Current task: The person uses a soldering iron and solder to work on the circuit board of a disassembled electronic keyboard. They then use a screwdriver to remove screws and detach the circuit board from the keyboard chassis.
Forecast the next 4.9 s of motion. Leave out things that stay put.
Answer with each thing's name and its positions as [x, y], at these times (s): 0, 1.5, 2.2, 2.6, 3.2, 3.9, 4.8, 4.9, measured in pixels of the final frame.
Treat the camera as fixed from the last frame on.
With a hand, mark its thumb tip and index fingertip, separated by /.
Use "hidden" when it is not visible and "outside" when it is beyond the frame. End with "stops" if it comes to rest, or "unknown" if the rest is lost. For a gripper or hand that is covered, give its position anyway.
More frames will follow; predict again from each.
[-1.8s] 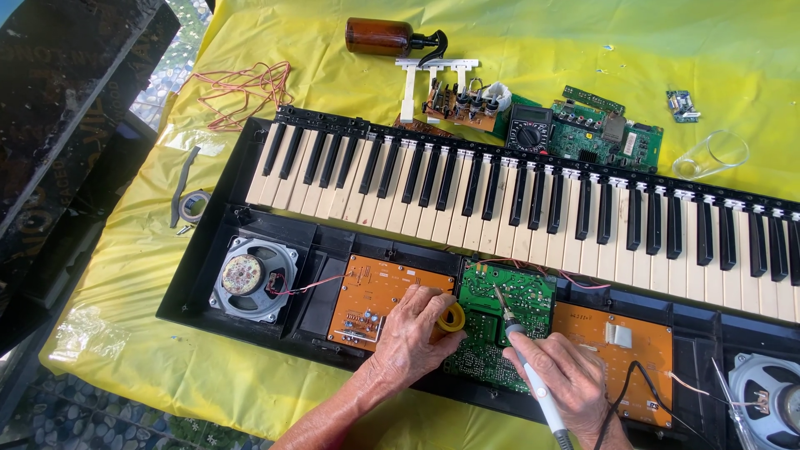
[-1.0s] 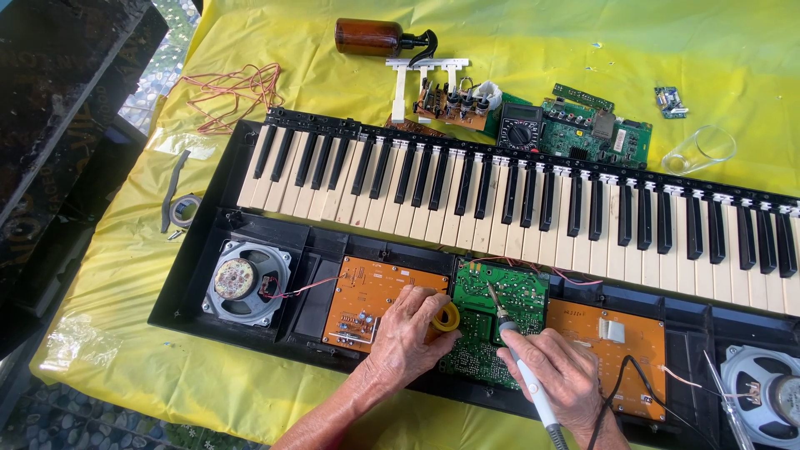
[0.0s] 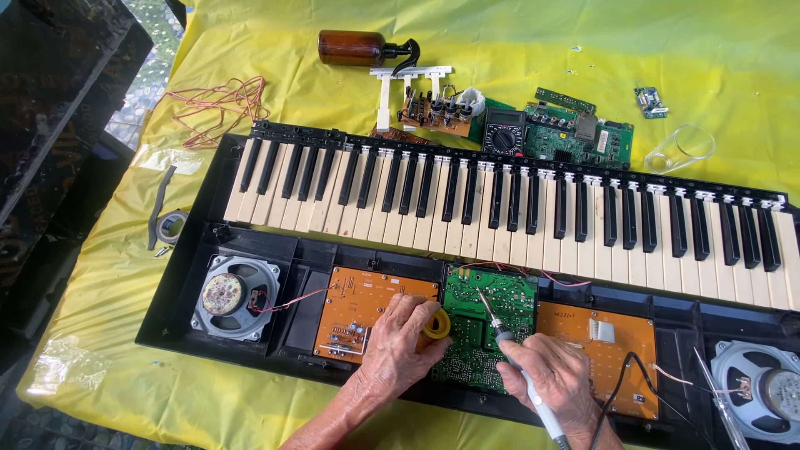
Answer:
white and grey soldering iron: [520, 368] [527, 376] [528, 375] [526, 373] [523, 370] [525, 375] [536, 379] [535, 378]
left hand: [447, 335]/[437, 307] [448, 326]/[439, 299] [442, 324]/[437, 299] [435, 322]/[431, 299] [439, 319]/[430, 295] [438, 323]/[432, 301] stops

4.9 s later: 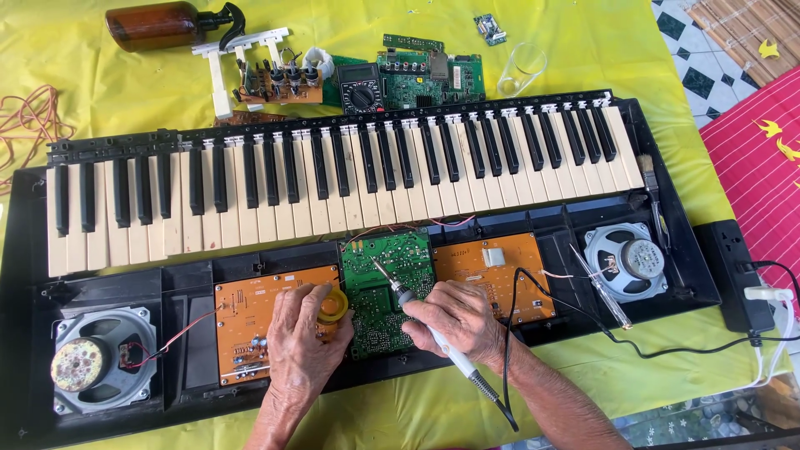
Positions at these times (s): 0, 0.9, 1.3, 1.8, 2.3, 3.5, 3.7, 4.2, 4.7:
white and grey soldering iron: [431, 329] [428, 329] [429, 327] [429, 329] [430, 329] [440, 326] [489, 322] [696, 341] [773, 334]
right hand: [404, 325]/[408, 306] [400, 324]/[405, 308] [400, 322]/[406, 306] [398, 324]/[404, 306] [399, 325]/[405, 307] [409, 325]/[414, 305] [460, 311]/[468, 298] [693, 320]/[698, 298] [777, 303]/[776, 302]

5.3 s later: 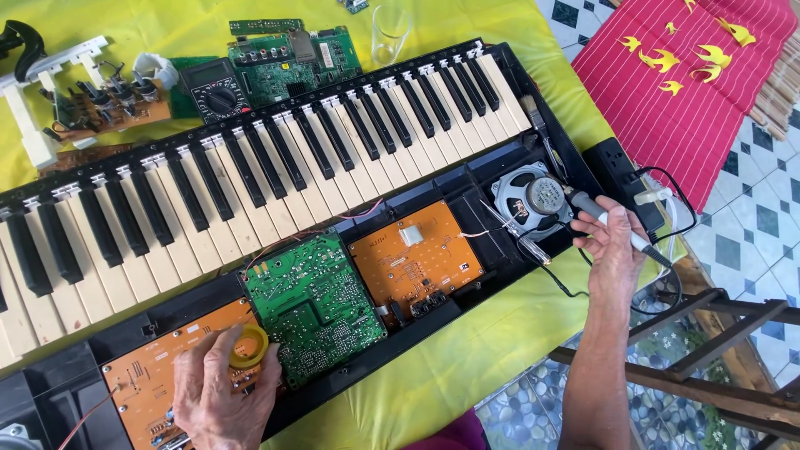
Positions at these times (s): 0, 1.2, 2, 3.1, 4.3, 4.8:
white and grey soldering iron: [605, 217] [624, 207] [601, 207] stops
right hand: [616, 205]/[598, 199] [630, 202]/[626, 196] [599, 231]/[598, 225] [555, 280]/[551, 280] [640, 254]/[649, 267] [596, 274]/[593, 268]

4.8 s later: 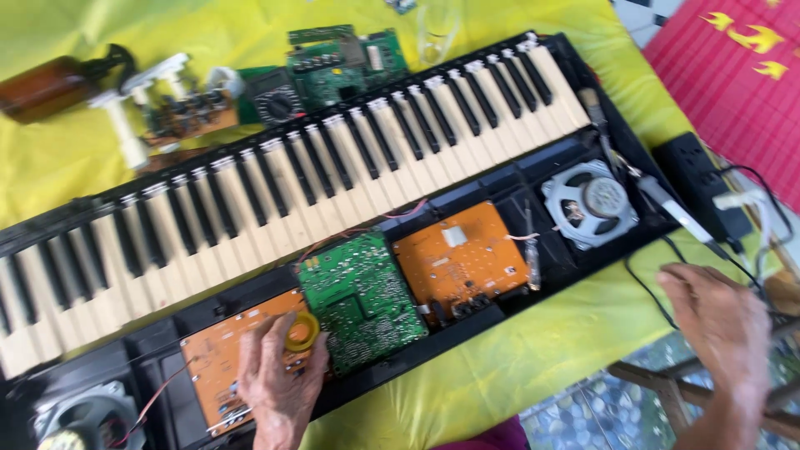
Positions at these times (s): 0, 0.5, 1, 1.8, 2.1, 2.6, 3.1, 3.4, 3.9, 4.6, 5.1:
yellow spool of solder wire: [300, 331] [352, 372] [362, 383] [367, 376] [328, 383] [358, 377] [364, 374] stops
left hand: [320, 326]/[294, 314] [368, 384]/[355, 350] [369, 407]/[358, 369] [367, 402]/[358, 369] [338, 394]/[330, 364] [359, 398]/[352, 364] [360, 393]/[357, 362] [366, 393]/[360, 362] [366, 396]/[362, 364] [369, 402]/[363, 365] [369, 402]/[363, 366]
right hand: [664, 280]/[662, 273] [460, 325]/[445, 296] [403, 343]/[403, 337] [437, 322]/[433, 317] [456, 300]/[452, 294] [419, 334]/[428, 324] [426, 312]/[433, 315] [414, 335]/[419, 330] [419, 344]/[420, 332] [406, 342]/[411, 337] [395, 348]/[396, 341]

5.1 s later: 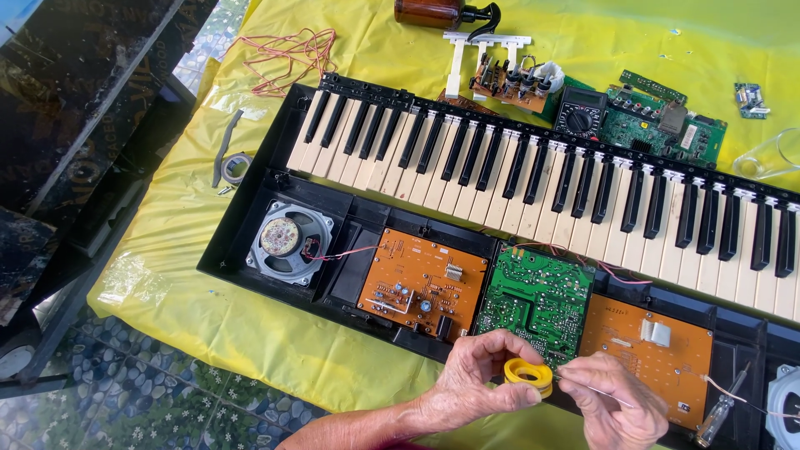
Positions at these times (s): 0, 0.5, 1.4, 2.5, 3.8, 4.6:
yellow spool of solder wire: [528, 376] [528, 376] [533, 385] [187, 208] hidden hidden
left hand: [537, 396]/[536, 365] [537, 396]/[536, 365] [533, 403]/[527, 359] [195, 203]/[182, 214] [240, 196]/[221, 198] [555, 423]/[568, 423]
right hand: [561, 375]/[563, 371] [556, 377]/[558, 370] [543, 401]/[543, 373] [542, 368]/[545, 342] [544, 372]/[545, 355] [740, 441]/[763, 436]

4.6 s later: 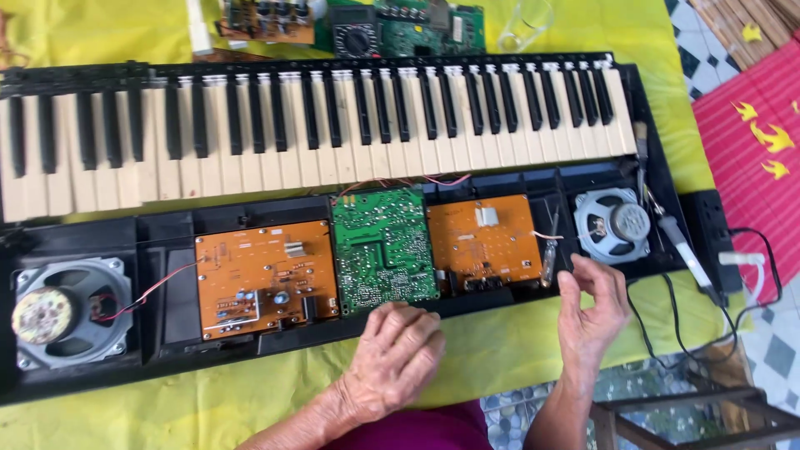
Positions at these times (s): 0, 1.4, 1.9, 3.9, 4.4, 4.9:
clear-handled screwdriver: [550, 249] [597, 269] [563, 267] [434, 271] stops
left hand: [429, 340]/[439, 334] [463, 357]/[465, 359] [460, 363]/[460, 360] unknown
right hand: [564, 270]/[576, 258] [606, 277]/[617, 270] [599, 273]/[604, 268] [429, 277]/[440, 267] [430, 275]/[441, 265] [434, 273]/[446, 263]

